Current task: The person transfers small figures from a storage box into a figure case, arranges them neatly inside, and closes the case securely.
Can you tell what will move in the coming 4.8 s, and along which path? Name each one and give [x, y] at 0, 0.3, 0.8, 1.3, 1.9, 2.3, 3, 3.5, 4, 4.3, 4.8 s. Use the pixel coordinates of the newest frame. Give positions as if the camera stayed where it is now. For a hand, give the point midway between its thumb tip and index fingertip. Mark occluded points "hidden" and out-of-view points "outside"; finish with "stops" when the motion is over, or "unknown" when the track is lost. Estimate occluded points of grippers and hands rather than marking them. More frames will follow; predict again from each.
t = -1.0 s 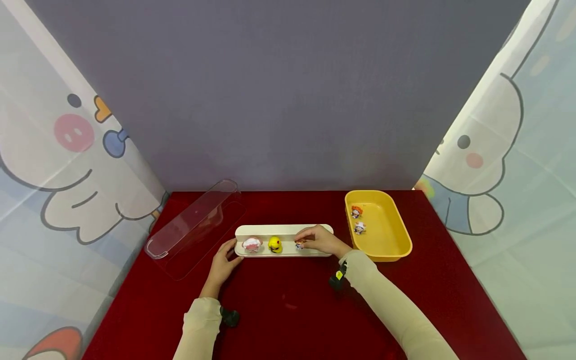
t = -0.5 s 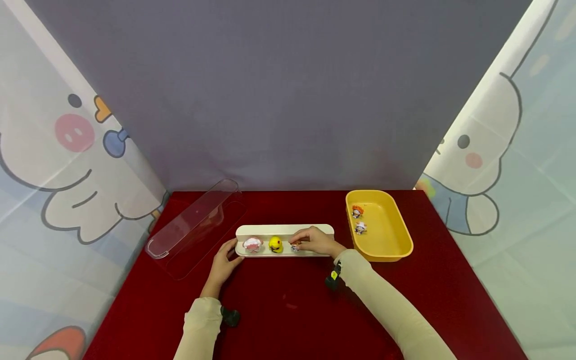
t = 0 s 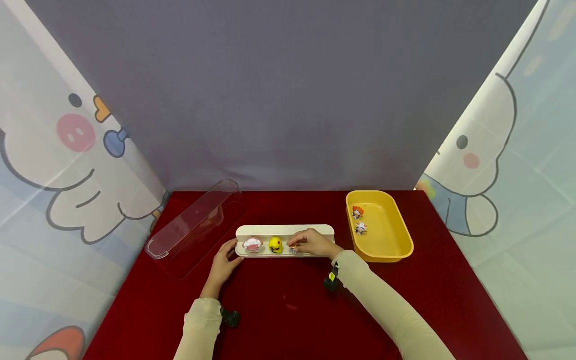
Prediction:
right hand: [290, 252] [290, 251] [289, 250] [289, 248] [300, 243] [309, 242] [327, 237] [346, 230] [361, 225] stops

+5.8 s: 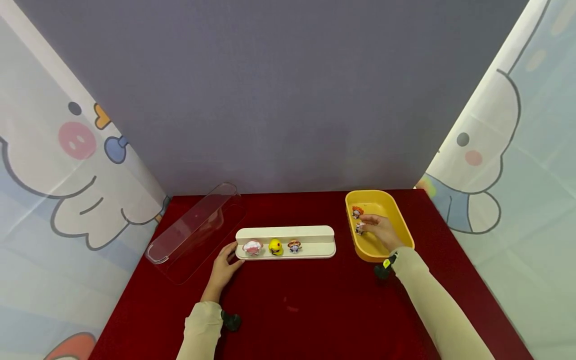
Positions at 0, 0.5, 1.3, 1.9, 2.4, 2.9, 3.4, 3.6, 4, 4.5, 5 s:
small white-haired figure: [360, 228] [361, 227] [360, 227] [364, 225] [363, 222] [358, 222] [350, 225] [346, 227] [342, 229] [334, 234] [328, 237]
right hand: [363, 224] [362, 228] [363, 228] [365, 225] [366, 220] [360, 221] [352, 225] [348, 227] [343, 230] [334, 234] [328, 239]

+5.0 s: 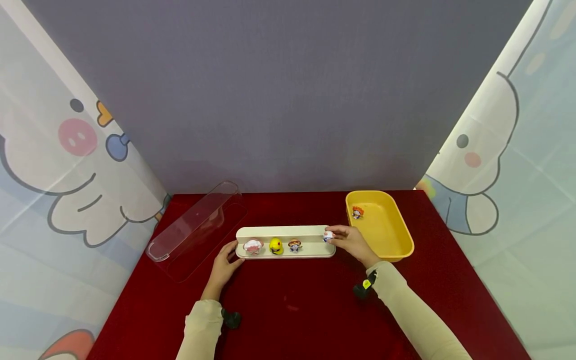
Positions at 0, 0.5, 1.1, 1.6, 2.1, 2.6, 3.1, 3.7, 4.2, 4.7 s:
small white-haired figure: [328, 237] [323, 239] [319, 241] [316, 245] [313, 245] stops
right hand: [329, 239] [323, 243] [318, 244] [314, 248] [311, 249] [309, 248] [309, 249] [308, 249] [309, 248] [313, 245]

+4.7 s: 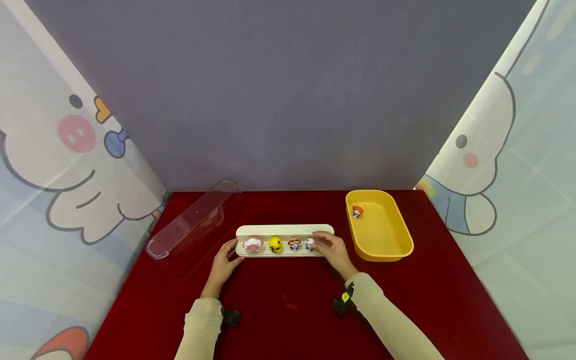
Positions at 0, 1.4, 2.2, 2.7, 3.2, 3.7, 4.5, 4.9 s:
right hand: [313, 244] [349, 222] [365, 207] [365, 202] [365, 201] [366, 201] [363, 200] [361, 203]

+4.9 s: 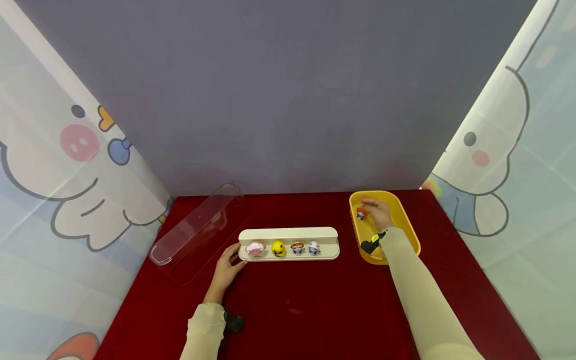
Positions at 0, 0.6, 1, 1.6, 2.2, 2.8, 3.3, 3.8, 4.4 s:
small orange-haired figure: [362, 213] [361, 213] [361, 213] [363, 209] [357, 206] [349, 212] [345, 218] [342, 226] [337, 236]
right hand: [365, 204] [362, 210] [363, 210] [365, 206] [360, 203] [352, 209] [349, 217] [344, 225] [338, 236]

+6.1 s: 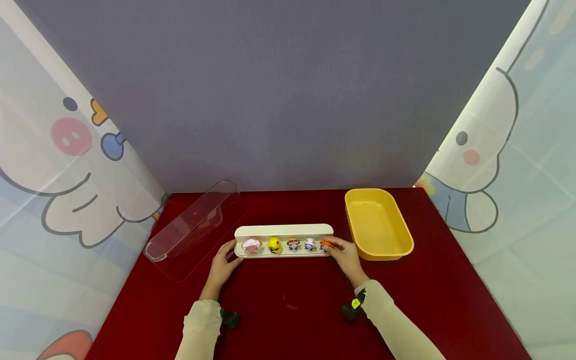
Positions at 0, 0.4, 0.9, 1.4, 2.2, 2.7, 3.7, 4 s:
left hand: [236, 252] [235, 253] [236, 252] [236, 252] [235, 253] [236, 252] [227, 249] [223, 247]

